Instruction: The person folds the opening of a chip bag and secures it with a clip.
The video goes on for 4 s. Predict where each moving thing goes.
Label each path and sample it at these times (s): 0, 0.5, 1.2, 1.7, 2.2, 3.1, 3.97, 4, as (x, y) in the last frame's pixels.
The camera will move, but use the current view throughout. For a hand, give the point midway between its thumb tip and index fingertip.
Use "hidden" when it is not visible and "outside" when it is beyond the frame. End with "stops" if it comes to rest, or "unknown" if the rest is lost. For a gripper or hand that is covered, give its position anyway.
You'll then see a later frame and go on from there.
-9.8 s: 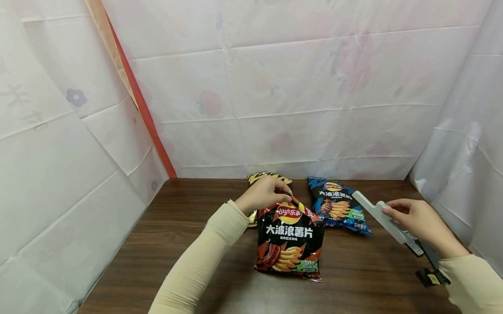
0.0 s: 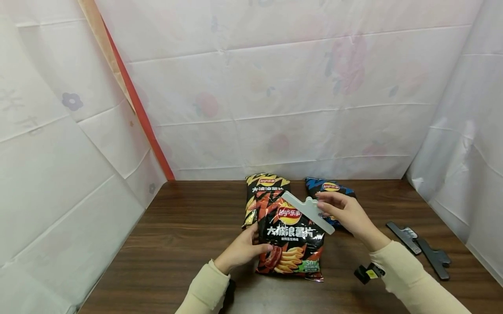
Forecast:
red and black chip bag: (289, 238) (289, 237) (289, 237) (288, 237) (282, 235) (258, 232) (238, 224) (238, 223)
white bag clip: (309, 211) (307, 210) (308, 210) (307, 211) (299, 209) (275, 205) (254, 198) (254, 197)
left hand: (266, 232) (266, 235) (267, 235) (266, 235) (259, 233) (237, 229) (216, 226) (216, 226)
right hand: (311, 200) (320, 212) (309, 233) (305, 236) (297, 234) (272, 231) (253, 224) (253, 224)

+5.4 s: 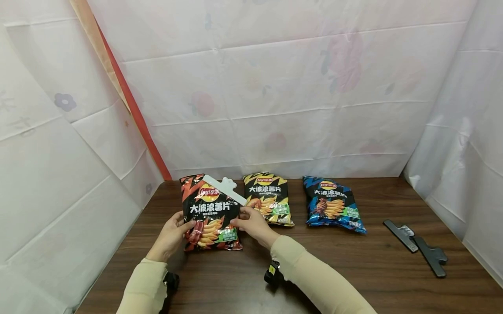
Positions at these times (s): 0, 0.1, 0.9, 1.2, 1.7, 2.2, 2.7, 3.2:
red and black chip bag: (211, 213) (210, 212) (210, 203) (210, 202) (211, 202) (212, 202) (213, 203) hidden
left hand: (185, 216) (185, 215) (184, 205) (185, 202) stops
right hand: (227, 216) (226, 215) (223, 208) (223, 207) stops

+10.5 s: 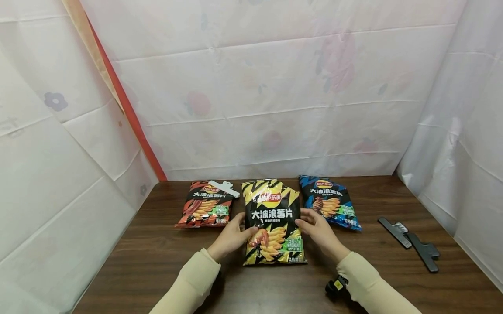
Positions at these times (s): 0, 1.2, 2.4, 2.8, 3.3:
left hand: (247, 221) (248, 227) (241, 197) (242, 187) unknown
right hand: (290, 216) (292, 203) stops

